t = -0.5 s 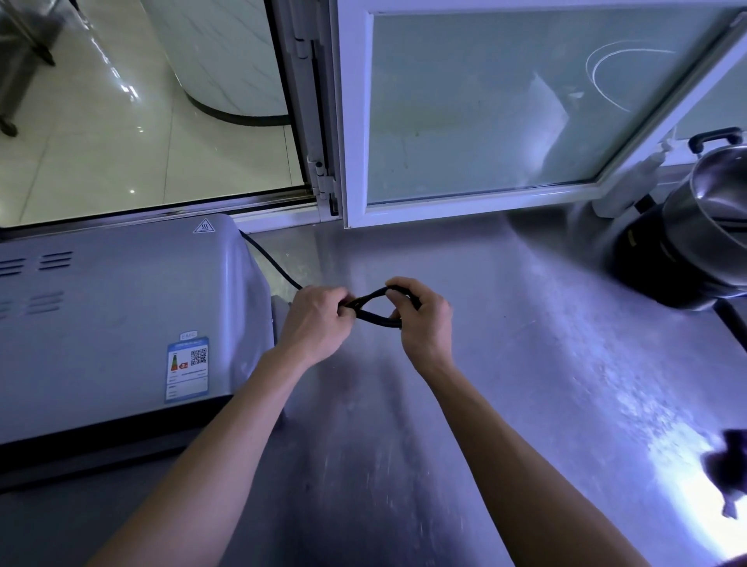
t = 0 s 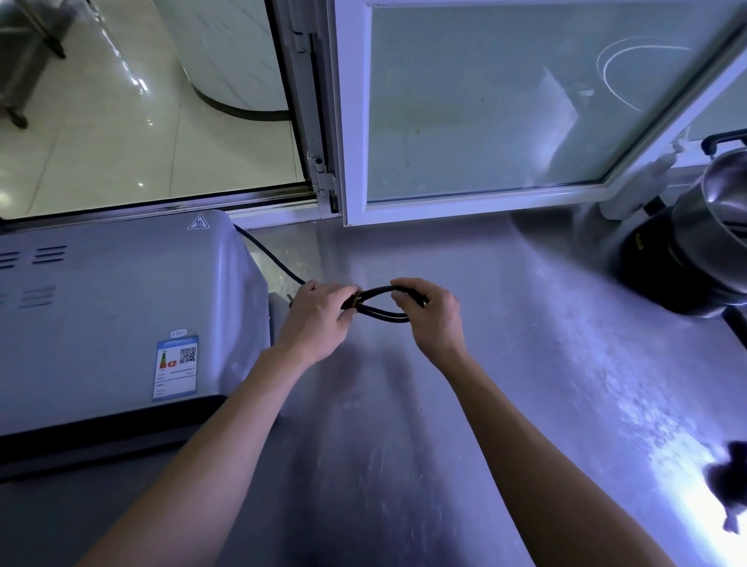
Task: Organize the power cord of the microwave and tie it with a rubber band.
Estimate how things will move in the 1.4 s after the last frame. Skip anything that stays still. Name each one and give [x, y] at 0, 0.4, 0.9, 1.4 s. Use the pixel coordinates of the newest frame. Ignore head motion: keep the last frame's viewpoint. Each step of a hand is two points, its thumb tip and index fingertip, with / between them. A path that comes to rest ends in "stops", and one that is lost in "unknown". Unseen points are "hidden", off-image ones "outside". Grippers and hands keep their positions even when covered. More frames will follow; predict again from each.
coiled black power cord with rubber band: [364, 303] [363, 293] [347, 271] [331, 279]
left hand: [351, 307]/[357, 297] [351, 299]/[358, 293] [336, 277]/[342, 272] [339, 287]/[337, 279]
right hand: [398, 293]/[392, 282] [404, 292]/[397, 282] [389, 276]/[380, 271] [382, 289]/[376, 279]

